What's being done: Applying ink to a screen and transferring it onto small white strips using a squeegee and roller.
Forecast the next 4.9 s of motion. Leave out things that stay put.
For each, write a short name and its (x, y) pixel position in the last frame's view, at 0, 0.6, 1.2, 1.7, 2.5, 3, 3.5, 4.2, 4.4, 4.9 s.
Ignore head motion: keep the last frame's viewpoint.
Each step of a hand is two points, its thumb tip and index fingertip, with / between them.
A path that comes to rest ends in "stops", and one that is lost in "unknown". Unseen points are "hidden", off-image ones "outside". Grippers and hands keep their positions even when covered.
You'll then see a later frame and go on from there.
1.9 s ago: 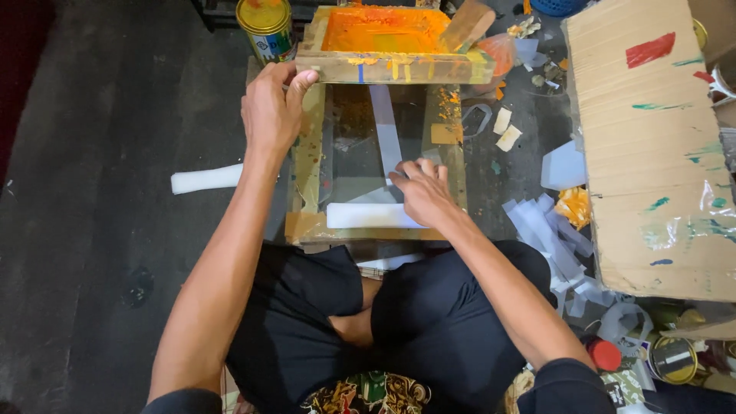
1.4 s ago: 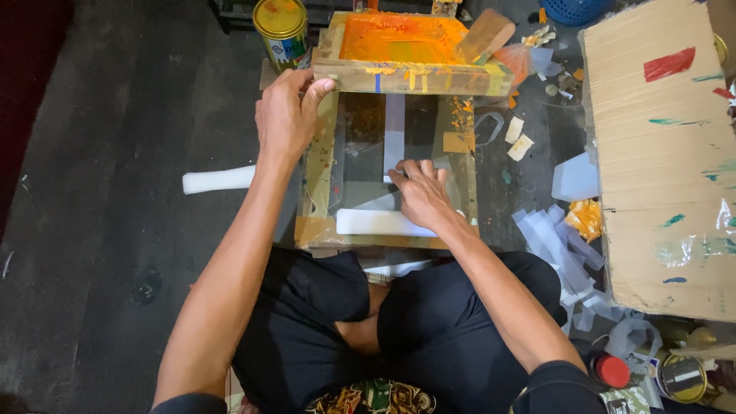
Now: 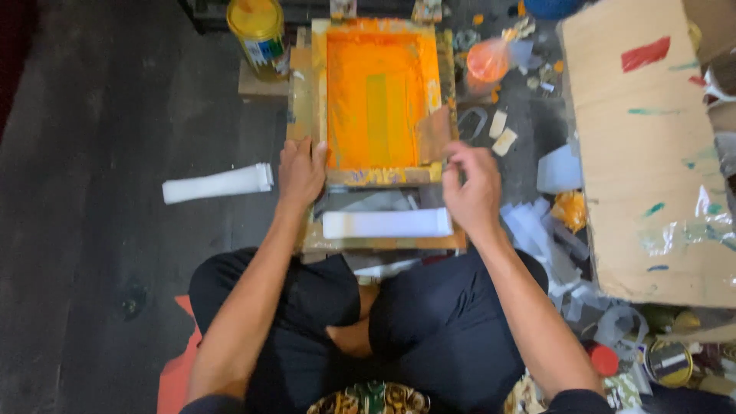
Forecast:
brown wooden squeegee: (435, 135) (389, 82) (371, 119) (374, 153) (373, 94) (378, 147) (381, 149) (372, 111) (372, 141) (372, 155)
left hand: (324, 144)/(311, 141) (357, 93)/(347, 57) (352, 125)/(361, 115) (359, 162)/(358, 146) (348, 95)/(358, 87) (351, 154)/(362, 145) (355, 155)/(360, 152) (349, 108)/(357, 106) (347, 143)/(356, 138) (346, 157)/(355, 154)
right hand: (449, 167)/(449, 164) (397, 93)/(397, 78) (383, 122)/(378, 111) (386, 161)/(388, 141) (393, 98)/(384, 89) (397, 152)/(391, 144) (400, 155)/(394, 145) (392, 120)/(384, 103) (391, 146)/(386, 135) (388, 164)/(383, 151)

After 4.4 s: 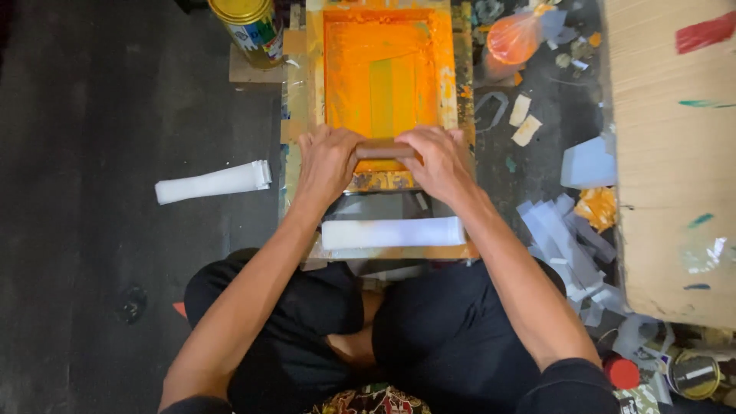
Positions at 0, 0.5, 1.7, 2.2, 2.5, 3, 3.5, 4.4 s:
brown wooden squeegee: (383, 149) (383, 165) (382, 165) (382, 166) (384, 168) (382, 90) (379, 133) (385, 167)
left hand: (355, 151)/(364, 146) (354, 167)/(363, 164) (353, 169)/(363, 159) (364, 175)/(356, 173) (361, 176)/(363, 171) (353, 95)/(362, 86) (349, 135)/(361, 128) (364, 176)/(363, 167)
right hand: (405, 155)/(399, 144) (401, 174)/(396, 160) (394, 172)/(397, 158) (394, 176)/(404, 165) (397, 177)/(403, 166) (406, 95)/(395, 81) (405, 136)/(398, 128) (399, 176)/(403, 163)

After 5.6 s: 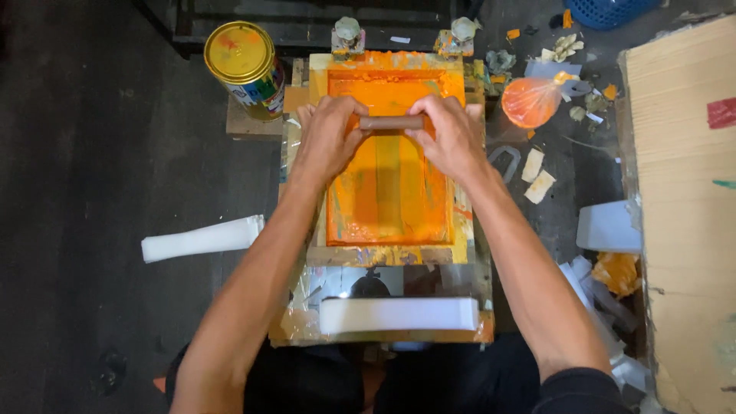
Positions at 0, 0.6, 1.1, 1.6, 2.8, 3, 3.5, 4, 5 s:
brown wooden squeegee: (391, 123) (391, 229) (398, 244) (394, 223) (385, 215) (390, 228) (388, 236) (380, 198) (381, 207)
left hand: (361, 135)/(367, 115) (362, 233)/(367, 215) (371, 250)/(373, 239) (366, 231)/(365, 207) (358, 219)/(361, 203) (365, 236)/(361, 220) (368, 244)/(359, 230) (357, 211)/(355, 181) (351, 210)/(356, 200)
right hand: (410, 133)/(411, 111) (420, 237)/(415, 229) (416, 253)/(421, 240) (412, 241)/(420, 208) (414, 220)/(407, 207) (409, 243)/(413, 227) (407, 250)/(413, 232) (403, 207)/(403, 175) (414, 215)/(407, 199)

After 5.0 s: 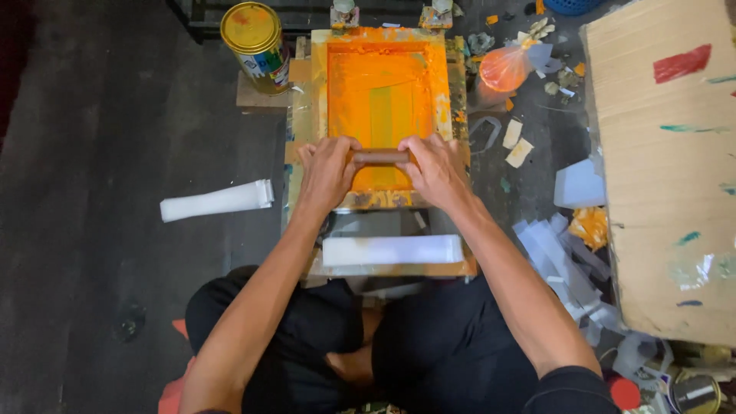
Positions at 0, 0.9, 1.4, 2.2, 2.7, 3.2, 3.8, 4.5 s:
brown wooden squeegee: (379, 158) (383, 180) (379, 131) (376, 149) (382, 180) (379, 177) (377, 91) (377, 163)
left hand: (353, 162)/(358, 150) (363, 192)/(359, 177) (360, 146)/(354, 106) (351, 158)/(356, 143) (364, 189)/(358, 173) (357, 186)/(353, 170) (360, 103)/(355, 76) (351, 168)/(355, 154)
right hand: (409, 165)/(402, 150) (404, 186)/(403, 171) (394, 137)/(402, 111) (395, 156)/(397, 146) (401, 188)/(401, 174) (394, 189)/(397, 165) (394, 105)/(399, 78) (396, 169)/(397, 155)

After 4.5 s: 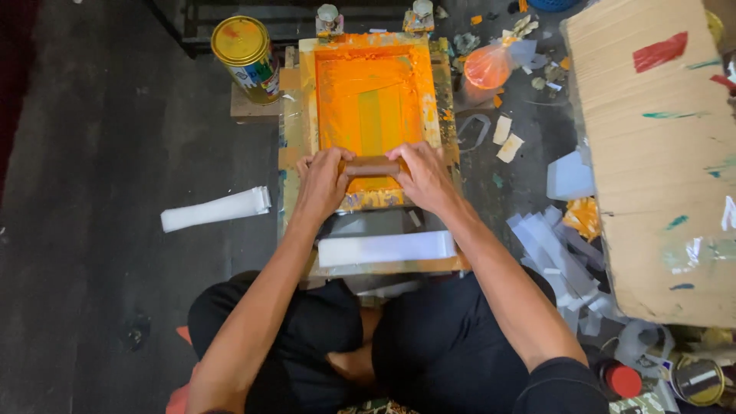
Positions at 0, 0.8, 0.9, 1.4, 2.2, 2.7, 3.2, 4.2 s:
brown wooden squeegee: (371, 167) (377, 185) (376, 177) (364, 93) (370, 168) (374, 182) (377, 183) (435, 141)
left hand: (346, 173)/(350, 159) (358, 197)/(354, 178) (355, 186)/(350, 176) (348, 108)/(335, 105) (346, 175)/(351, 162) (349, 189)/(352, 183) (359, 194)/(348, 173) (342, 198)/(309, 143)
right hand: (390, 172)/(390, 158) (393, 192)/(391, 173) (392, 183)/(392, 165) (380, 102)/(383, 75) (390, 172)/(390, 159) (395, 190)/(387, 175) (396, 188)/(389, 171) (443, 183)/(454, 170)

